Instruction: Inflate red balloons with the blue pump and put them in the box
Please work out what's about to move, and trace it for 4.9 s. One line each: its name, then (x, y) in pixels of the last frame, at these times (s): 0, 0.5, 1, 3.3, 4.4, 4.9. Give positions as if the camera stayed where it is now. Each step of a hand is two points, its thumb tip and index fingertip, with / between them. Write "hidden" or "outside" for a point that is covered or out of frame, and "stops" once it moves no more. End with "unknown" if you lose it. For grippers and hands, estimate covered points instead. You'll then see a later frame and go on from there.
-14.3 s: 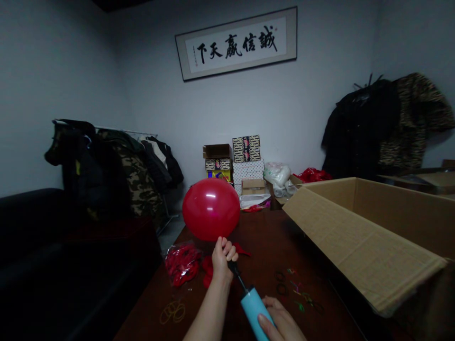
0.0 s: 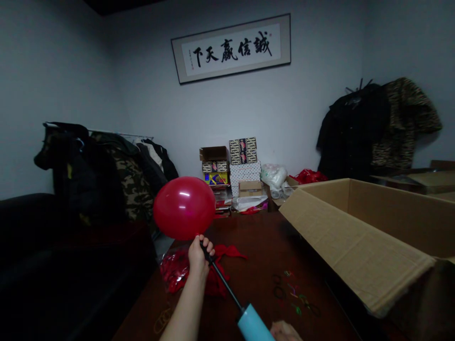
inflated red balloon: (184, 208) (153, 250) (193, 218) (207, 220) (189, 217) (171, 237)
left hand: (202, 233)/(202, 240) (204, 238)/(203, 246) (216, 237)/(217, 247) (223, 242)/(224, 252) (210, 240)/(211, 248) (208, 241)/(209, 250)

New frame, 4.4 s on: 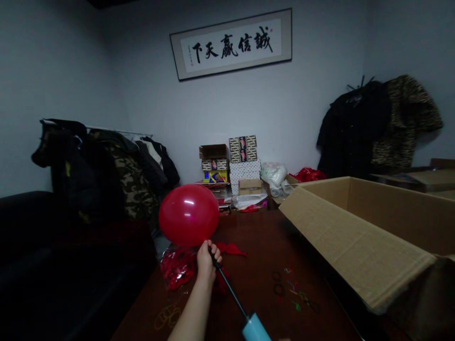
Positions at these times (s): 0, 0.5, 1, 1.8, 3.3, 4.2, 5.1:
inflated red balloon: (188, 215) (170, 235) (194, 224) (225, 216) (205, 219) (228, 220) (222, 245)
left hand: (210, 238)/(211, 246) (207, 239)/(209, 248) (214, 240)/(215, 251) (230, 246)/(235, 258) (208, 253)/(213, 265) (212, 263)/(217, 258) (228, 253)/(229, 257)

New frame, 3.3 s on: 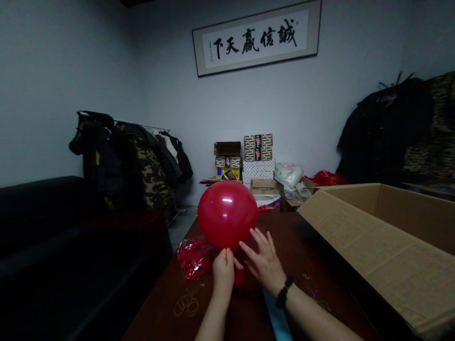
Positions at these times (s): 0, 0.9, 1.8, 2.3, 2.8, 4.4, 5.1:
inflated red balloon: (227, 215) (256, 218) (248, 243) (255, 239) (253, 237) (249, 235) (241, 245)
left hand: (231, 249)/(237, 261) (243, 259)/(247, 256) (255, 252)/(256, 255) (266, 266)/(267, 270) (267, 266)/(266, 267) (265, 261)/(263, 264) (240, 241)/(242, 243)
right hand: (251, 258)/(241, 244) (248, 252)/(240, 249) (317, 281)/(312, 279) (325, 287)/(326, 287) (305, 272)/(309, 272) (303, 258)/(304, 263) (245, 239)/(244, 240)

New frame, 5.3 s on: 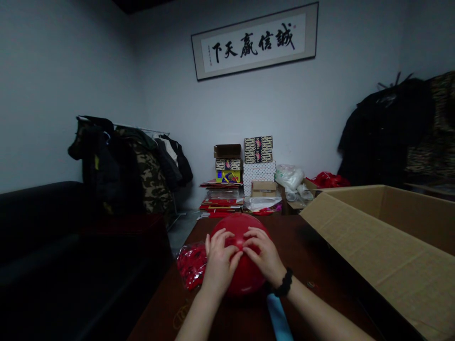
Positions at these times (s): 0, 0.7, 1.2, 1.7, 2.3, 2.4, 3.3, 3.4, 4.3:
inflated red balloon: (240, 254) (243, 254) (242, 254) (239, 252) (241, 253) (242, 250) (269, 251) (271, 251) (273, 250)
small rubber band: hidden (245, 251) (248, 253) (249, 254) (248, 252) (248, 252) (262, 248) (262, 248) (258, 250)
left hand: (239, 251)/(242, 253) (241, 252)/(243, 254) (249, 258)/(249, 261) (250, 257)/(250, 260) (247, 254)/(248, 258) (244, 253)/(246, 258) (261, 254)/(265, 258) (261, 254)/(265, 258) (257, 252)/(261, 255)
right hand: (245, 247)/(244, 248) (249, 251)/(247, 251) (251, 254)/(250, 255) (252, 255)/(250, 255) (253, 253)/(250, 253) (254, 255)/(252, 256) (265, 243)/(258, 233) (265, 243)/(259, 232) (259, 253)/(256, 252)

